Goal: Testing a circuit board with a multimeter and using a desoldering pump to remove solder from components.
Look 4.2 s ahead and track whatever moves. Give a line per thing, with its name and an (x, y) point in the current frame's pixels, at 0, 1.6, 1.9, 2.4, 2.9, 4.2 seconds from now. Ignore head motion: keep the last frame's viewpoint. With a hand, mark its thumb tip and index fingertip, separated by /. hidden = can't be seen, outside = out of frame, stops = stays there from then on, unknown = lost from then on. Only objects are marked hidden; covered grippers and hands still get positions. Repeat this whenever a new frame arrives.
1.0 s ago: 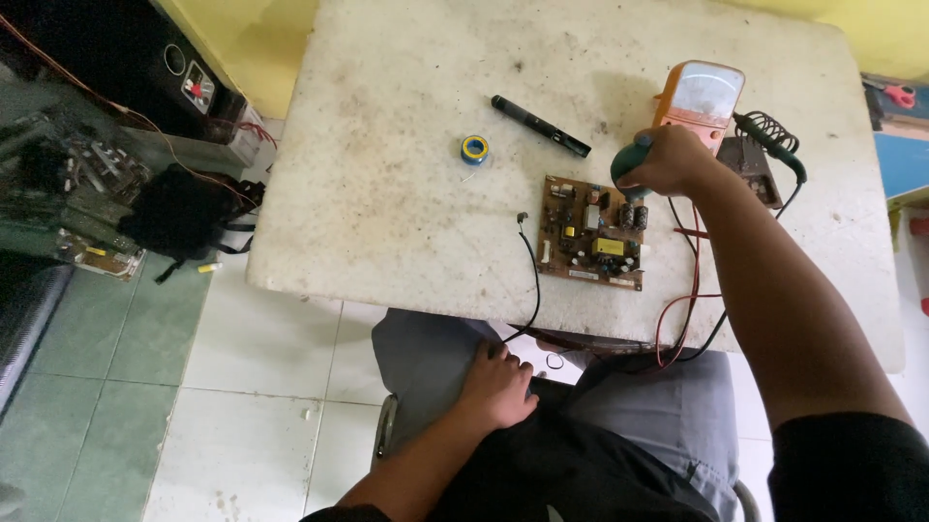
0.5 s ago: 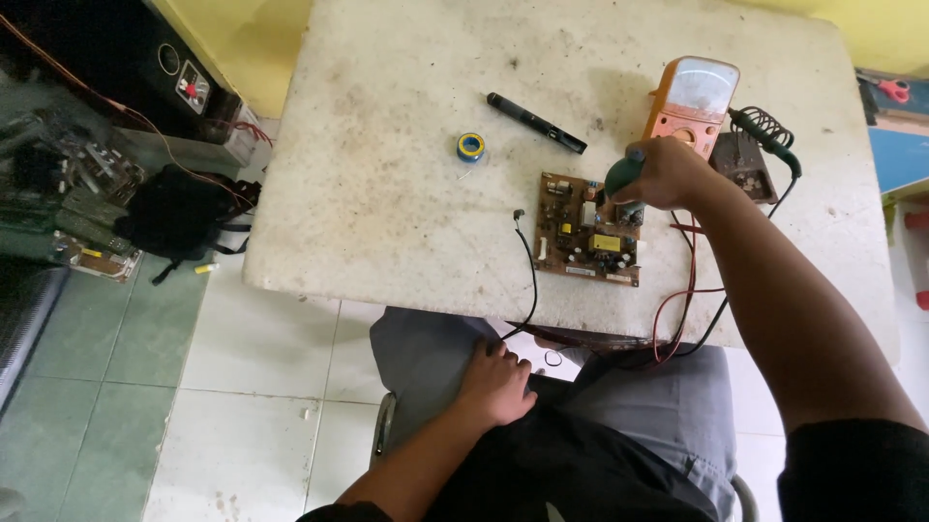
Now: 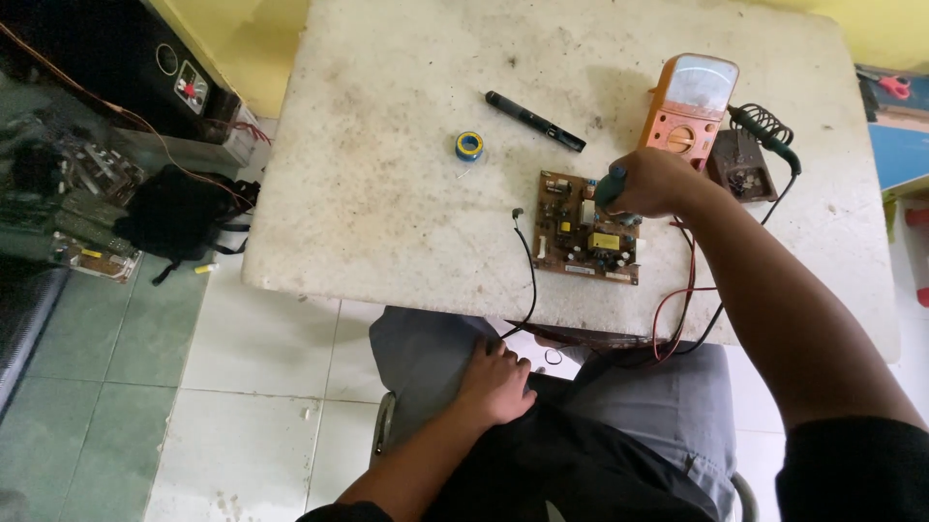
green rubber bulb pump with blue end: (610, 187) (619, 185) (650, 165) (632, 177) (632, 174) (579, 149)
right hand: (608, 214)/(612, 189) (615, 204)/(630, 197) (643, 193)/(670, 172) (623, 199)/(645, 186) (621, 195)/(647, 175) (562, 174)/(592, 158)

